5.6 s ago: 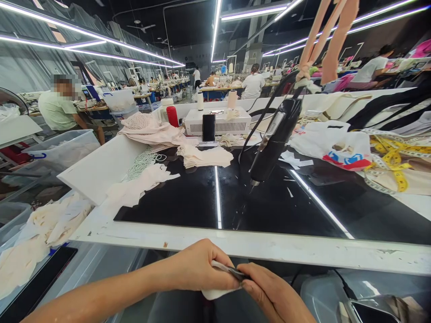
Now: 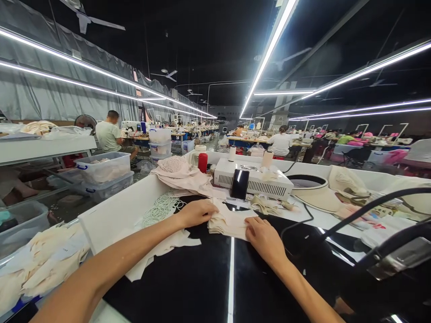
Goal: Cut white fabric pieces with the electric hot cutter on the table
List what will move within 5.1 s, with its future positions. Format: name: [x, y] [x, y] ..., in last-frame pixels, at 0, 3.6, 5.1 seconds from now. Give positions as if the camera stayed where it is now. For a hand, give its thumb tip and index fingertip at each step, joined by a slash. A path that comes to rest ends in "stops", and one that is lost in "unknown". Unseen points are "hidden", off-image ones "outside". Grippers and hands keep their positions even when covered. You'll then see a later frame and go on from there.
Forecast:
black electric hot cutter: [384, 274] [384, 274] [413, 275]
left hand: [211, 215]/[219, 214] [230, 320]/outside outside
right hand: [243, 228]/[245, 223] [234, 320]/[217, 305] [367, 303]/[376, 262]

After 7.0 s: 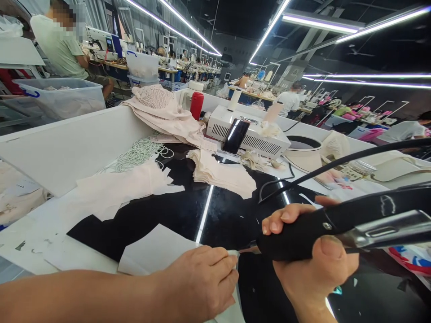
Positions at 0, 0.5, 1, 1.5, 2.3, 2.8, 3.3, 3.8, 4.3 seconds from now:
black electric hot cutter: [343, 229] [360, 223] [381, 224] [383, 225] [373, 224] [374, 225] hidden hidden hidden
white fabric piece: [179, 267] [176, 265] [172, 260] [173, 261] [174, 260] [172, 261] [181, 241] stops
left hand: [236, 293]/[235, 274] [235, 286]/[232, 272] [228, 289]/[227, 272] [233, 284]/[231, 272] [231, 283]/[228, 270] [227, 276]/[225, 268] [224, 252]/[227, 255] [237, 284]/[236, 291] [236, 284]/[231, 290]
right hand: [318, 227]/[319, 202] [315, 226]/[313, 200] [322, 223]/[319, 199] [316, 223]/[316, 201] [307, 224]/[308, 200] [313, 223]/[314, 199] [394, 293]/[370, 245] [361, 285]/[347, 243] [359, 284]/[343, 253]

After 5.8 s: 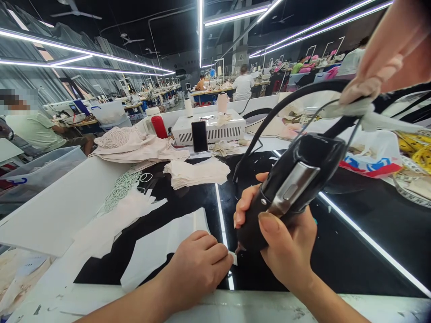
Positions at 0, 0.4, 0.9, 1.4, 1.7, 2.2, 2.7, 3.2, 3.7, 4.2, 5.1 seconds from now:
black electric hot cutter: [290, 190] [289, 189] [285, 192] [292, 197] [300, 202] [280, 207] [256, 197] [270, 201] [267, 206] [262, 203] [299, 181]
white fabric piece: [172, 244] [173, 244] [174, 244] [175, 243] [179, 243] [182, 246] [184, 247] [184, 246] [182, 246] [181, 246] [195, 239]
left hand: [230, 253]/[231, 261] [230, 254]/[231, 260] [234, 257]/[233, 261] [233, 258]/[233, 261] [219, 253]/[224, 259] [223, 252]/[226, 259] [223, 251]/[225, 259] [223, 252]/[224, 260] [224, 252]/[226, 259] [225, 253]/[227, 259] [206, 239]/[211, 245]
right hand: [257, 208]/[259, 195] [256, 204]/[262, 196] [254, 205]/[258, 198] [257, 213]/[260, 202] [263, 222]/[265, 192] [262, 211]/[267, 182] [233, 201]/[249, 178] [249, 205]/[262, 180] [246, 210]/[257, 183] [241, 217]/[251, 187] [265, 199]/[271, 177]

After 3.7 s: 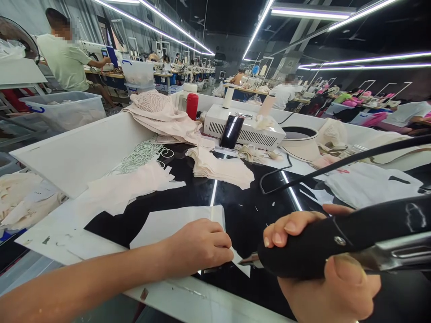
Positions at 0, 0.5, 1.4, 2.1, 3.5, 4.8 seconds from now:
black electric hot cutter: [350, 242] [346, 237] [385, 227] [328, 210] [307, 203] [309, 201]
white fabric piece: [187, 230] [186, 230] [201, 228] [198, 259] [189, 257] [190, 260]
left hand: [229, 252]/[227, 258] [229, 253]/[228, 258] [213, 232]/[215, 239] [224, 266]/[233, 243] [209, 260]/[211, 240] [206, 262]/[217, 241]
right hand: [329, 238]/[326, 210] [320, 243]/[317, 211] [329, 229]/[333, 206] [298, 206]/[299, 203] [278, 200]/[279, 202] [279, 200]/[278, 195]

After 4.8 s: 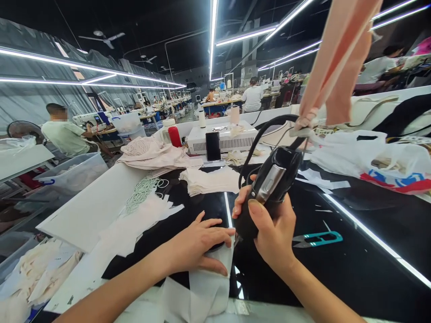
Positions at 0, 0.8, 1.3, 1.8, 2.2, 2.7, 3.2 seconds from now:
black electric hot cutter: [267, 190] [263, 199] [266, 204] [268, 210] [274, 202] [281, 208] [295, 236]
white fabric piece: [207, 284] [208, 287] [207, 290] [207, 287] [213, 283] stops
left hand: [224, 280]/[229, 254] [227, 275]/[233, 252] [226, 274]/[235, 250] [230, 281]/[236, 244] [207, 273]/[216, 272] [210, 252]/[223, 254] [217, 249]/[224, 251]
right hand: [245, 197]/[248, 193] [241, 207]/[244, 201] [241, 213]/[244, 204] [242, 222]/[246, 205] [248, 214]/[251, 194] [252, 218]/[255, 200] [282, 249]/[273, 211]

